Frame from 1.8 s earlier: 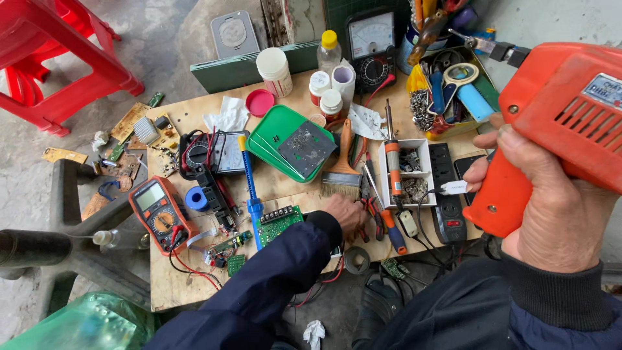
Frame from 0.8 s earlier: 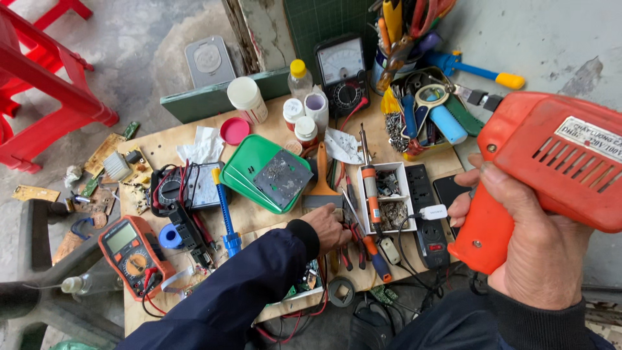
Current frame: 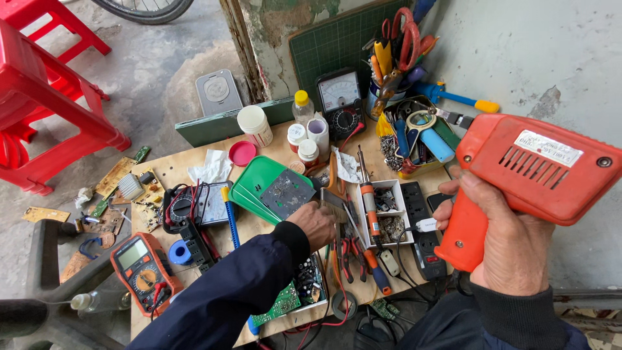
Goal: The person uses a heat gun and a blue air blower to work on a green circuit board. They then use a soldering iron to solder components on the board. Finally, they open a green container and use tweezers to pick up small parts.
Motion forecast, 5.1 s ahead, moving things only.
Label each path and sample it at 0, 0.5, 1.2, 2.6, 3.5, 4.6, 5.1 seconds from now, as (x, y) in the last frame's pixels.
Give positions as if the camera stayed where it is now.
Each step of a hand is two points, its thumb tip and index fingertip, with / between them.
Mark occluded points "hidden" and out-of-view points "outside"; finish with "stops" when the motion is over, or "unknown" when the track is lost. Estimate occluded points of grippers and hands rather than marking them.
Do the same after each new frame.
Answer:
orange soldering gun: (520, 175) (536, 175) (525, 175) (378, 272) (338, 332) (331, 328) (332, 327)
looped piece of solder wire: (330, 216) (351, 218) (327, 209) (276, 338) (198, 327) (218, 323) (219, 324)
left hand: (326, 223)/(317, 234) (343, 225)/(343, 224) (324, 215)/(324, 216) (259, 339)/(267, 316) (211, 325)/(212, 310) (231, 319)/(231, 311) (233, 321)/(232, 311)
right hand: (469, 175)/(470, 164) (487, 171)/(480, 168) (480, 173)/(476, 165) (332, 300)/(321, 269) outside/(326, 308) outside outside/(312, 343)

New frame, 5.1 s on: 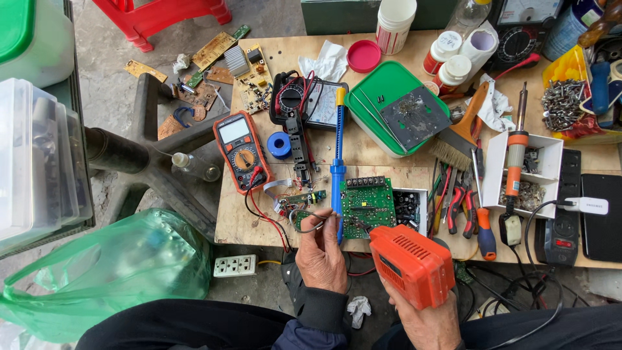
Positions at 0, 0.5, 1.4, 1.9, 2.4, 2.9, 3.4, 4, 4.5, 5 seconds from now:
orange soldering gun: (411, 263) (410, 261) (404, 264) (408, 264) (406, 264) (403, 265) (403, 265) (401, 264) (428, 261) (457, 264)
looped piece of solder wire: (316, 221) (317, 219) (318, 216) (320, 216) (330, 216) (333, 208) (343, 210) (345, 214) (337, 215) (337, 212)
left hand: (331, 222)/(331, 214) (331, 222)/(331, 213) (335, 220)/(333, 213) (336, 220)/(333, 213) (340, 219)/(340, 212) (347, 214)/(342, 219) (352, 217)/(350, 213) (353, 216)/(346, 219) (348, 216)/(346, 213) (349, 214)/(342, 216)
right hand: (392, 291)/(386, 270) (384, 280)/(391, 281) (385, 280)/(394, 258) (388, 277)/(394, 252) (400, 274)/(378, 261) (403, 290)/(407, 278) (404, 290)/(404, 274) (398, 288)/(404, 277) (400, 276)/(417, 242) (412, 272)/(424, 246)

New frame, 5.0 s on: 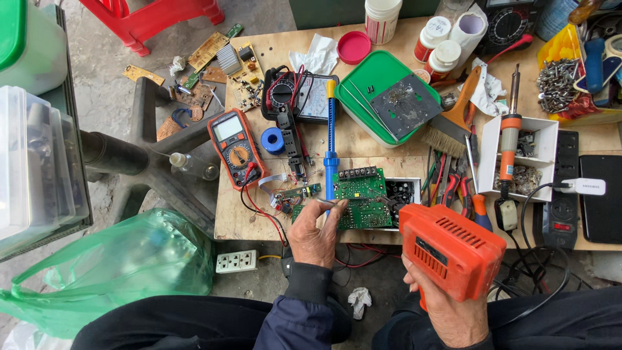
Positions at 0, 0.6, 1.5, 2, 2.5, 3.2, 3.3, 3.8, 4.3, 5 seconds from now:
orange soldering gun: (450, 249) (448, 247) (436, 247) (418, 244) (414, 243) (413, 247) (413, 248) (410, 250) stops
looped piece of solder wire: (330, 203) (330, 204) (325, 204) (308, 207) (312, 207) (315, 207) (315, 206) (330, 204) (336, 201) (338, 200)
left hand: (343, 204)/(335, 207) (342, 206)/(337, 203) (335, 207)/(334, 198) (329, 206)/(325, 203) (331, 206)/(328, 204) (333, 207)/(330, 203) (334, 208)/(330, 203) (342, 207)/(338, 204) (346, 207)/(346, 199) (348, 205)/(346, 206)
right hand: (406, 259)/(418, 233) (405, 259)/(417, 237) (399, 259)/(404, 251) (389, 262)/(393, 266) (387, 262)/(389, 256) (390, 269)/(397, 261) (392, 275)/(402, 241) (400, 265)/(385, 248) (393, 272)/(391, 249) (388, 273)/(398, 262)

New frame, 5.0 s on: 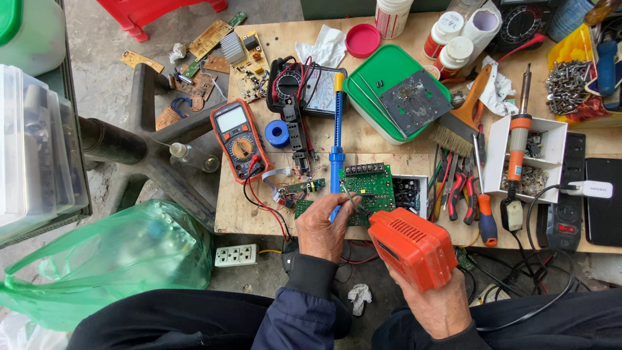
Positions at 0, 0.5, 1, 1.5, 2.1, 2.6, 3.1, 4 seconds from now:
orange soldering gun: (411, 247) (459, 249) (459, 249) (441, 248) (440, 246) (411, 246) (407, 244) (398, 248)
right hand: (391, 271)/(401, 260) (414, 259)/(421, 251) (415, 258)/(431, 235) (405, 260)/(408, 265) (404, 260)/(405, 258) (390, 270)/(399, 247) (387, 268)/(400, 268) (391, 275)/(402, 274)

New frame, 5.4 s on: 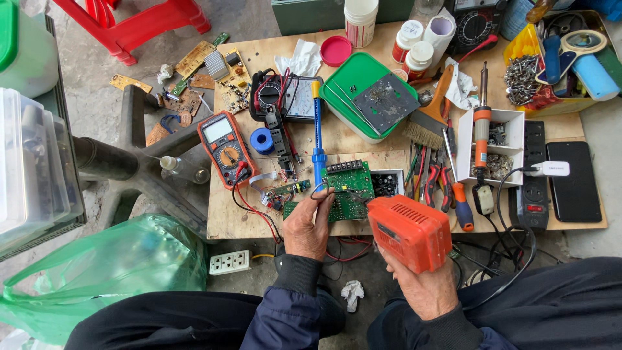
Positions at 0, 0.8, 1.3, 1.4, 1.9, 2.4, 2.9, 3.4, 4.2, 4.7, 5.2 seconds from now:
orange soldering gun: (408, 231) (386, 235) (387, 236) (387, 236) (421, 229) (422, 230) (421, 230) (421, 230) (422, 229) (421, 228) (408, 230)
looped piece of solder wire: (322, 192) (321, 191) (324, 194) (324, 195) (323, 195) (323, 194) (322, 194) (321, 198) (289, 197) (272, 208) (270, 214)
left hand: (330, 200)/(329, 191) (333, 200)/(328, 196) (334, 200)/(330, 201) (335, 198)/(328, 204) (334, 200)/(331, 197) (331, 202)/(330, 191) (334, 200)/(328, 201) (332, 201)/(329, 203) (302, 196)/(303, 191) (282, 204)/(290, 208) (280, 208)/(288, 215)
right hand: (385, 252)/(388, 249) (375, 262)/(382, 248) (375, 261)/(383, 250) (374, 259)/(384, 257) (388, 243)/(392, 243) (389, 243)/(391, 249) (389, 247)/(393, 231) (388, 243)/(390, 242) (389, 242)/(391, 239) (385, 241)/(395, 226) (376, 247)/(381, 259)

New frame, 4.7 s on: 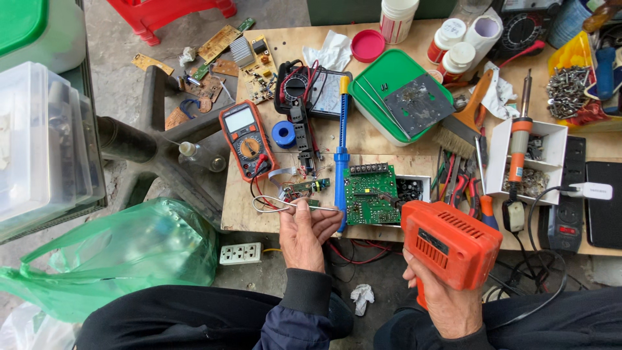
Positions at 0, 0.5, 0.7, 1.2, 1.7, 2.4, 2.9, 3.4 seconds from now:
orange soldering gun: (449, 243) (435, 244) (437, 240) (533, 190) (570, 143) (554, 141) (551, 146) (551, 146)
looped piece of solder wire: (290, 205) (286, 211) (284, 203) (318, 207) (332, 206) (341, 206) (352, 214) (321, 253)
left hand: (300, 203)/(307, 207) (297, 206)/(304, 213) (299, 201)/(305, 206) (328, 200)/(344, 208) (346, 203)/(360, 204) (358, 204)/(368, 203) (365, 215)/(377, 221) (328, 251)/(343, 256)
right hand: (406, 252)/(416, 236) (395, 256)/(398, 269) (398, 249)/(407, 237) (510, 182)/(483, 174) (592, 127)/(543, 151) (554, 140)/(509, 156) (420, 240)/(423, 218) (360, 288)/(356, 281)

